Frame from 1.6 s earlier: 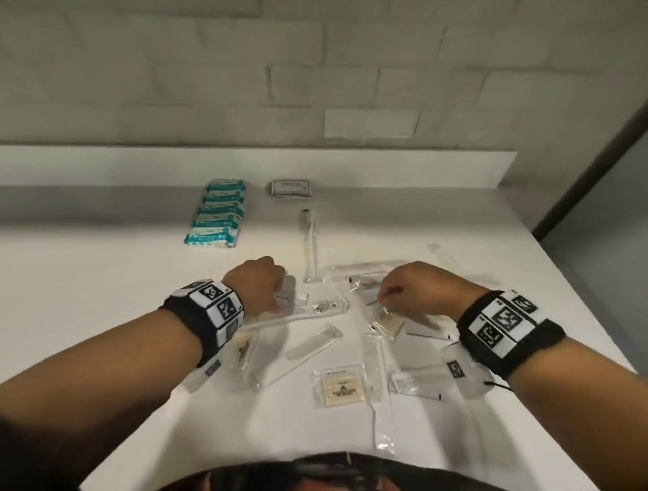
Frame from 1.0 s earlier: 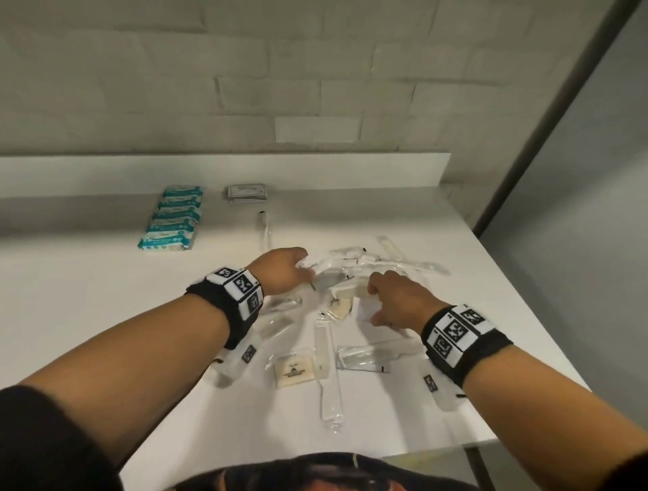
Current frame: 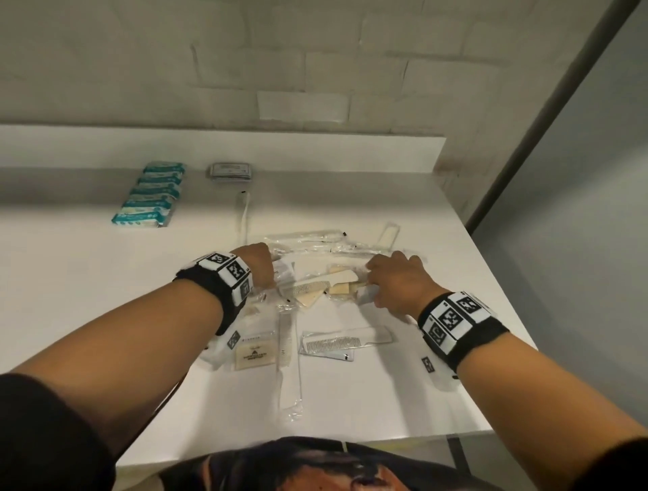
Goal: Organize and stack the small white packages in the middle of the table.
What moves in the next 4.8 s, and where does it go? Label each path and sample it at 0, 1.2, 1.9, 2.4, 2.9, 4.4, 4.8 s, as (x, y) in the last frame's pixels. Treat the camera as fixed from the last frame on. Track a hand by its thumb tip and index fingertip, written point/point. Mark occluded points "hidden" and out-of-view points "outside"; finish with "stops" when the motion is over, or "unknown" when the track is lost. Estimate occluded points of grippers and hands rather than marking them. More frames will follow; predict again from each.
stack of small white sachets: (281, 269) (338, 302) (328, 306) (342, 248) (295, 240) (301, 216) (292, 203)
white comb in clear wrapper: (346, 340) (340, 295) (332, 289) stops
left hand: (278, 278)/(267, 263) (339, 315)/(331, 302) (322, 325)/(312, 297) (338, 246)/(351, 246) (305, 244)/(320, 244) (312, 241)/(317, 241) (301, 219)/(304, 212)
right hand: (375, 296)/(365, 279) (410, 307)/(400, 291) (405, 304)/(417, 280) (349, 254)/(355, 241) (357, 256)/(329, 246) (348, 228)/(330, 215) (350, 191)/(362, 197)

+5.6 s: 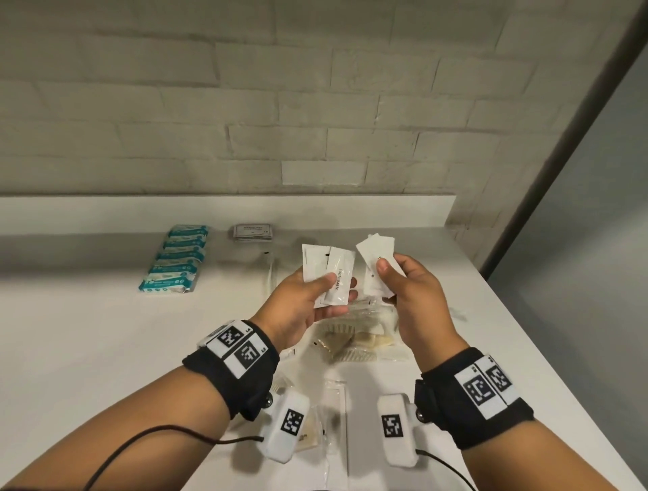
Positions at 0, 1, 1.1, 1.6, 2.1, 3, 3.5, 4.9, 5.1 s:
stack of small white sachets: (329, 273) (380, 284) (387, 275) (366, 284) (347, 272) (332, 296) (282, 262) (257, 247) (256, 247)
left hand: (335, 273)/(344, 263) (319, 275)/(312, 258) (320, 274)/(309, 255) (308, 268)/(315, 264) (323, 234)/(331, 240) (348, 284)/(356, 282) (300, 247)/(302, 246) (256, 266)/(250, 262) (249, 258)/(248, 257)
right hand: (379, 262)/(374, 257) (374, 295)/(371, 292) (384, 280)/(376, 275) (361, 289)/(360, 280) (339, 275)/(346, 248) (315, 328)/(325, 231) (288, 283)/(287, 284) (269, 265)/(273, 259) (265, 259)/(270, 257)

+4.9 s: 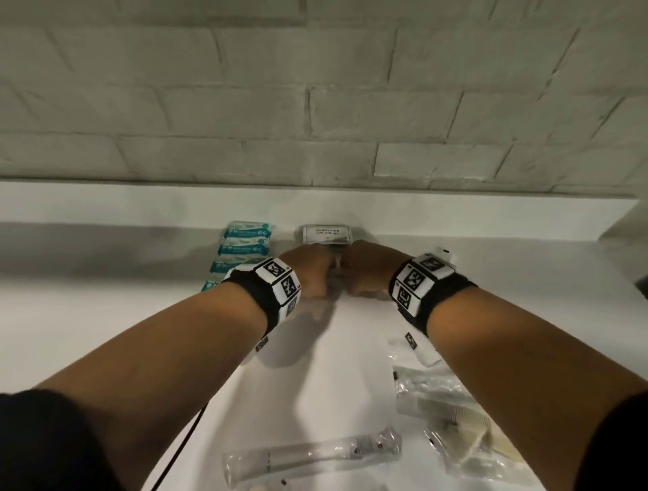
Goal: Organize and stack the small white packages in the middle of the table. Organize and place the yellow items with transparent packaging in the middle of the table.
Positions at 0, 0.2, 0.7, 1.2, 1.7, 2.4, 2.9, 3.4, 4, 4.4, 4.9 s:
yellow items in clear wrappers: (478, 435) (478, 435) (478, 435) (478, 435) (478, 435) (493, 434) (503, 433) (502, 470) (596, 444) (544, 425) outside
left hand: (335, 292)/(328, 286) (324, 278)/(323, 274) (317, 278)/(316, 267) (323, 281)/(313, 241) (329, 415)/(301, 405) outside outside outside/(479, 462) (578, 469)/(510, 408) (574, 480)/(545, 443) outside
right hand: (351, 290)/(356, 280) (345, 279)/(350, 274) (342, 280)/(346, 270) (349, 290)/(351, 249) (428, 421)/(426, 410) (457, 461)/(439, 437) (552, 463)/(522, 442) outside/(535, 471) (613, 450)/(630, 450) (570, 443)/(603, 454) outside

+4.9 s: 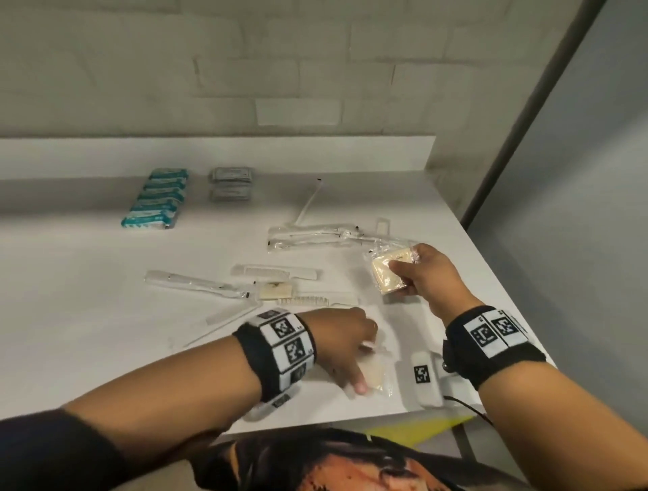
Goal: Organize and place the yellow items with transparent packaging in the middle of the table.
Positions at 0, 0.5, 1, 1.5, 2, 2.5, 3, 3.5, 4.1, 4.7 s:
yellow items in clear wrappers: (391, 269) (365, 255) (276, 280) (261, 283) (263, 236) (199, 223) (236, 211) (265, 219) (301, 236) (282, 224)
white comb in clear wrapper: (318, 301) (318, 301) (309, 296) (301, 292) (294, 288) (268, 321) stops
left hand: (366, 386)/(367, 346) (321, 251)/(309, 244) (218, 293)/(221, 292) (199, 279)/(203, 271) (225, 249)/(225, 251) (210, 223)/(208, 217) (251, 220)/(254, 209) (287, 236)/(281, 211) (311, 237)/(323, 234) (308, 238)/(311, 222)
right hand: (390, 266)/(398, 258) (370, 250)/(377, 246) (282, 276)/(287, 266) (272, 308)/(272, 282) (268, 252)/(267, 248) (264, 186)/(260, 202) (256, 214)/(249, 211) (288, 224)/(292, 217) (374, 310)/(385, 314) (334, 221)/(345, 214)

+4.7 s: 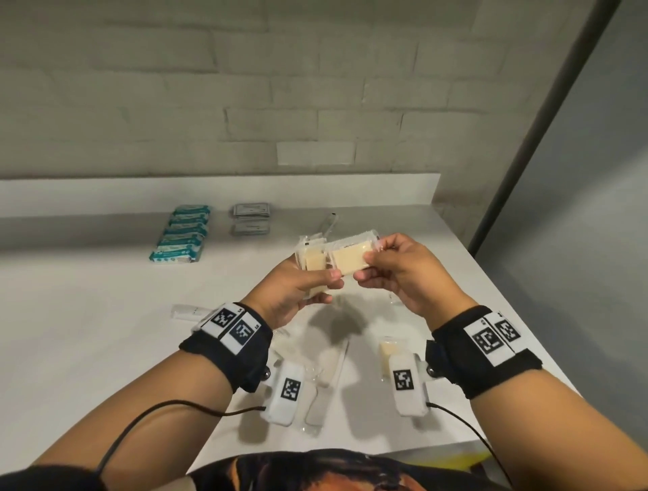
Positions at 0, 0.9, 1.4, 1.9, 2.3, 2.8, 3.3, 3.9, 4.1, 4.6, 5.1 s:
yellow items in clear wrappers: (315, 259) (319, 266) (316, 276) (310, 252) (328, 260) (321, 276) (325, 277) (390, 349) stops
left hand: (340, 272)/(340, 257) (326, 264)/(336, 255) (324, 275)/(328, 270) (335, 266)/(332, 256) (348, 277)/(345, 263) (324, 274)/(338, 268) (340, 282)/(345, 273) (346, 269)/(336, 251) (331, 252)/(333, 260) (335, 280)/(336, 271) (330, 241)/(352, 278)
right hand: (364, 256)/(374, 249) (397, 289)/(395, 294) (371, 288)/(371, 285) (348, 286)/(358, 264) (350, 273)/(355, 269) (390, 292)/(383, 294) (351, 273)/(354, 277) (346, 280)/(350, 279) (380, 283)/(383, 286) (366, 283)/(368, 288) (382, 277)/(382, 275)

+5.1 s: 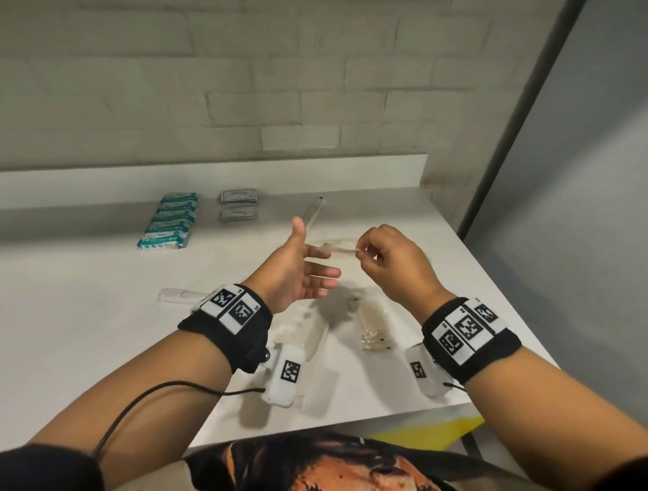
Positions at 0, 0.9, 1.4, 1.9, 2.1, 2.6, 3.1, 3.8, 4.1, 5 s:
yellow items in clear wrappers: (373, 324) (373, 324) (354, 341) (360, 326) (374, 320) (375, 323) (373, 319) (367, 300) (367, 298) (373, 300)
left hand: (307, 219)/(331, 255) (363, 278)/(353, 264) (327, 298)/(335, 295) (342, 302)/(349, 306) (348, 302)/(355, 298) (365, 314)/(366, 312) (368, 325)/(364, 310) (369, 317)/(370, 313) (372, 306)/(358, 273) (369, 311)/(363, 271)
right hand: (360, 253)/(359, 251) (370, 290)/(371, 294) (361, 417)/(342, 366) (356, 340)/(360, 340) (391, 296)/(397, 298) (383, 295)/(403, 315) (381, 333)/(384, 334) (377, 326)/(381, 322) (376, 305)/(375, 290) (375, 316)/(374, 280)

